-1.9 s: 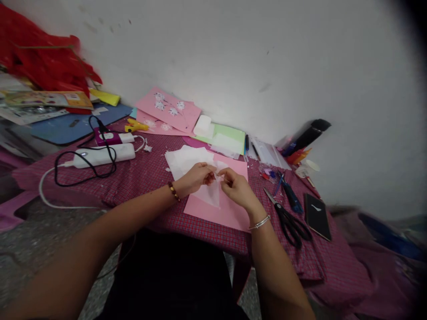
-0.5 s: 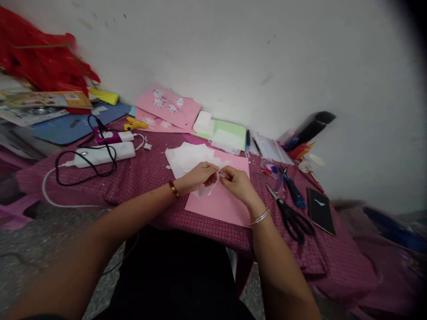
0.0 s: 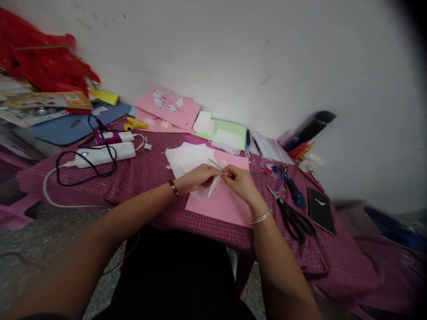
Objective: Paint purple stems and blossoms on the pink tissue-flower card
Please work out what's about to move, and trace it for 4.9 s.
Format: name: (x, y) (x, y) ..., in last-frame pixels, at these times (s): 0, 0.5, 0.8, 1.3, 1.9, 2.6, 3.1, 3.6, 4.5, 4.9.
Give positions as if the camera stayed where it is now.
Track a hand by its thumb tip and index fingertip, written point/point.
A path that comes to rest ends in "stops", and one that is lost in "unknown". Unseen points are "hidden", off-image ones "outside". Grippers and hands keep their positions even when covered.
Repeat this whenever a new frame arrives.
white tissue sheet: (212, 185) (213, 184) (213, 188) (210, 188) (211, 187) (208, 187) (209, 187) (211, 186) (220, 176) (217, 190)
flat metal tweezers: (218, 166) (218, 164) (219, 165) (221, 164) (220, 171) (220, 175) (218, 167) (219, 167) (232, 163) (231, 164)
left hand: (222, 170)/(214, 178) (220, 166)/(215, 175) (221, 173)/(217, 175) (219, 171)/(215, 171) (220, 174)/(217, 167) (217, 170)/(216, 164) (223, 170)/(216, 177) (217, 170)/(215, 175) (220, 177)/(229, 160) (222, 176)/(215, 176)
right hand: (224, 176)/(223, 178) (224, 175)/(221, 168) (225, 176)/(221, 170) (227, 175)/(225, 174) (224, 179)/(222, 177) (222, 181)/(223, 181) (224, 177)/(223, 177) stops

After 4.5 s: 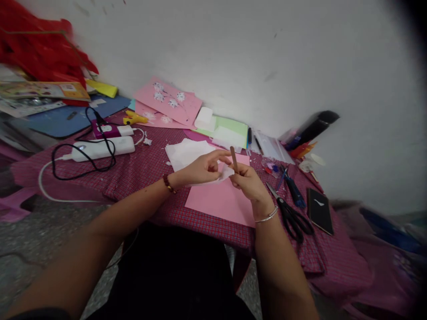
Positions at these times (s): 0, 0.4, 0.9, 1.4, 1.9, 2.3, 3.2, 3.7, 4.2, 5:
white tissue sheet: (222, 174) (218, 188) (219, 197) (218, 197) (215, 199) (215, 195) (209, 192) (213, 170) (215, 165) (211, 180)
flat metal tweezers: (234, 161) (233, 162) (233, 162) (230, 162) (229, 162) (228, 162) (227, 160) (226, 154) (227, 155) (241, 152)
left hand: (222, 175)/(231, 158) (223, 174)/(216, 173) (219, 178)/(221, 174) (221, 178)/(219, 176) (222, 177)/(221, 178) (223, 172)/(219, 175) (225, 175)/(219, 176) (217, 161)/(211, 164) (216, 168)/(215, 161) (220, 171)/(216, 170)
right hand: (228, 175)/(227, 174) (228, 177)/(227, 176) (227, 178)/(226, 177) (227, 179)/(224, 177) (225, 177)/(226, 178) (224, 178)/(224, 178) (224, 178)/(224, 176) (217, 169)/(224, 165) (222, 167)/(225, 171) (233, 167)/(229, 162)

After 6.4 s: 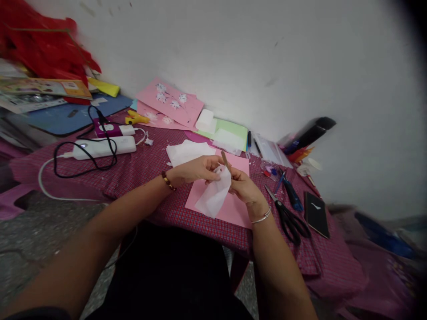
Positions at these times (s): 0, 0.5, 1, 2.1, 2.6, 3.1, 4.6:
flat metal tweezers: (226, 163) (227, 161) (233, 160) (234, 162) (239, 159) (234, 159) (231, 162)
left hand: (221, 179)/(229, 170) (220, 179)/(216, 174) (222, 181)/(228, 171) (217, 181)/(228, 169) (222, 180)/(225, 171) (221, 182)/(219, 177) (223, 179)/(226, 171)
right hand: (222, 181)/(221, 179) (224, 180)/(225, 180) (224, 182)/(223, 179) (226, 182)/(226, 179) (227, 176)/(230, 174) (227, 181)/(229, 179) (227, 180)/(228, 178)

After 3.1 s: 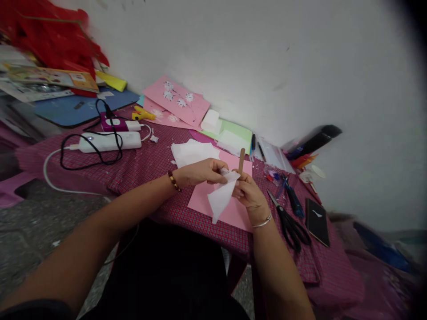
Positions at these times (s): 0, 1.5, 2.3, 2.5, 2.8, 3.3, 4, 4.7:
flat metal tweezers: (241, 162) (237, 164) (229, 165) (227, 166) (231, 165) (232, 165) (228, 165) (226, 164)
left hand: (227, 184)/(224, 179) (228, 181)/(232, 174) (231, 179)/(229, 179) (230, 181)/(228, 180) (229, 180)/(226, 180) (229, 178)/(228, 179) (228, 182)/(226, 179) (227, 173)/(225, 172)
right hand: (232, 183)/(234, 181) (232, 182)/(233, 180) (227, 178)/(228, 183) (227, 179)/(229, 184) (229, 178)/(229, 183) (230, 178)/(231, 183) (228, 179)/(230, 182) (230, 175)/(231, 180)

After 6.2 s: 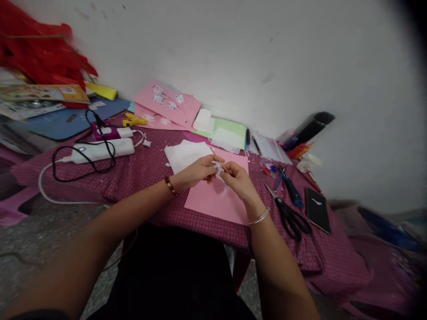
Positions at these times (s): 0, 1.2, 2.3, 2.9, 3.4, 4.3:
flat metal tweezers: (220, 163) (225, 154) (222, 160) (226, 154) (237, 150) (235, 152)
left hand: (220, 171)/(224, 164) (217, 167)/(218, 172) (217, 170)/(216, 169) (215, 165)/(214, 168) (217, 165)/(214, 169) (219, 167)/(217, 167)
right hand: (220, 173)/(223, 174) (224, 169)/(228, 172) (221, 171)/(226, 175) (222, 168)/(228, 172) (228, 164)/(234, 168) (228, 168)/(226, 161)

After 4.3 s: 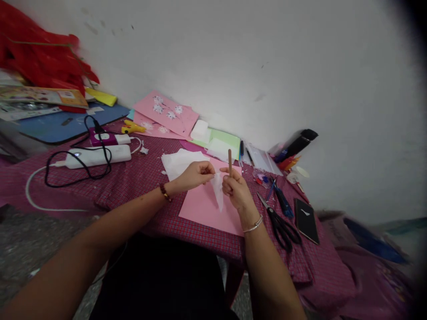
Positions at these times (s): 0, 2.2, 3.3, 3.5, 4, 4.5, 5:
white tissue sheet: (218, 188) (213, 197) (215, 194) (217, 194) (219, 198) (218, 194) (217, 191)
flat metal tweezers: (230, 163) (230, 160) (226, 162) (225, 162) (222, 165) (226, 162) (229, 163)

